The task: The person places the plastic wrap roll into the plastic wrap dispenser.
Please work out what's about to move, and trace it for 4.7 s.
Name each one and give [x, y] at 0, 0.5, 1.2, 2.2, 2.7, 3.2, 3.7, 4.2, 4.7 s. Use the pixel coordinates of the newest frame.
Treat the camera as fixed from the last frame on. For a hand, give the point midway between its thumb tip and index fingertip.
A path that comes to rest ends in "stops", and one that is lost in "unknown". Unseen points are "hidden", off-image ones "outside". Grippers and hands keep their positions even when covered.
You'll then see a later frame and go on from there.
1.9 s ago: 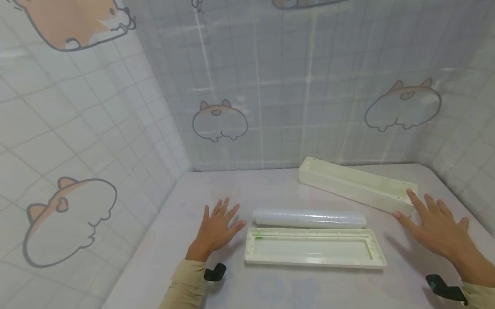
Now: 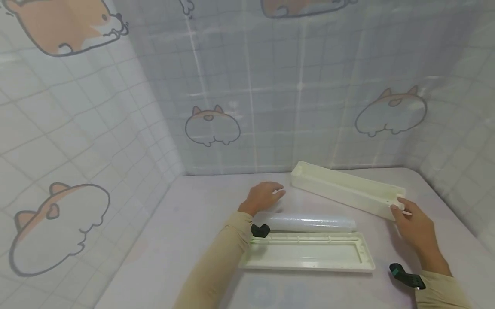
left hand: [278, 191] [285, 183] [287, 171] [291, 175] [291, 175] [290, 177] [285, 179] stops

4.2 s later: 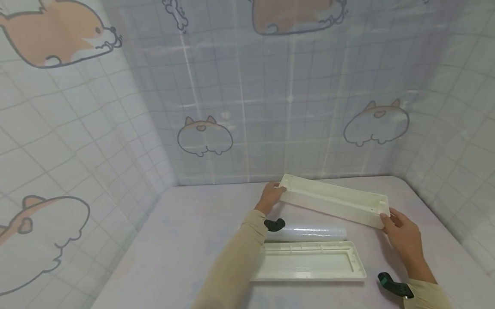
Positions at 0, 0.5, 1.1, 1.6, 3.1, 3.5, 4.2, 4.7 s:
cream plastic dispenser box: [334, 201] [332, 202] [331, 202] [327, 204] [300, 203] [296, 202] [290, 202] [289, 202]
left hand: [277, 188] [278, 187] [275, 188] [272, 191] [246, 199] [243, 200] [237, 202] [235, 202]
right hand: [385, 213] [384, 213] [381, 214] [378, 211] [347, 202] [342, 201] [336, 203] [332, 202]

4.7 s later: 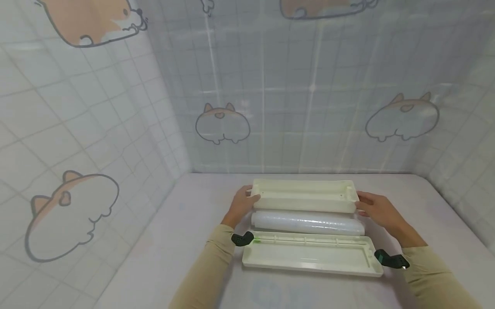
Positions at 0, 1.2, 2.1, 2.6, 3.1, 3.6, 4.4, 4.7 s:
left hand: [250, 192] [245, 197] [244, 208] [245, 211] [248, 218] stops
right hand: [350, 198] [360, 210] [360, 223] [357, 225] [356, 227] stops

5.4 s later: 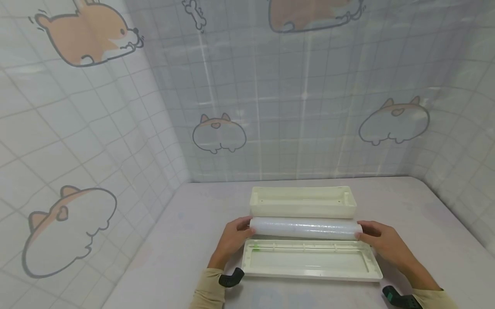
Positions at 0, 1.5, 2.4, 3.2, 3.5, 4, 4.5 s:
roll of plastic wrap: [306, 228] [308, 216] [303, 200] [302, 194] stops
left hand: [248, 225] [248, 214] [243, 197] [244, 193] stops
right hand: [351, 230] [356, 214] [349, 199] [347, 192] [346, 190] stops

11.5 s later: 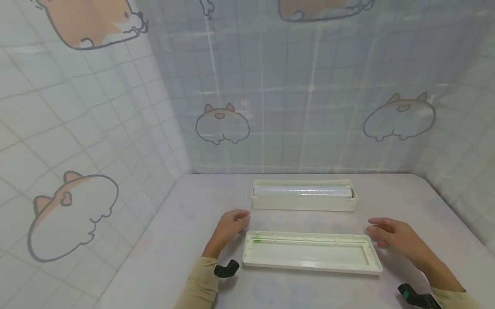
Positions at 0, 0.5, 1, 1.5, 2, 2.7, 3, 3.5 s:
cream dispenser lid with clear window: [311, 252] [311, 252] [311, 252] [311, 253] [309, 244] [310, 240] [311, 237] [315, 233]
left hand: [243, 218] [244, 225] [247, 231] [246, 232] [245, 222] [243, 218] [244, 220] [247, 219]
right hand: [365, 227] [361, 234] [358, 239] [358, 239] [360, 231] [362, 226] [364, 222] [372, 218]

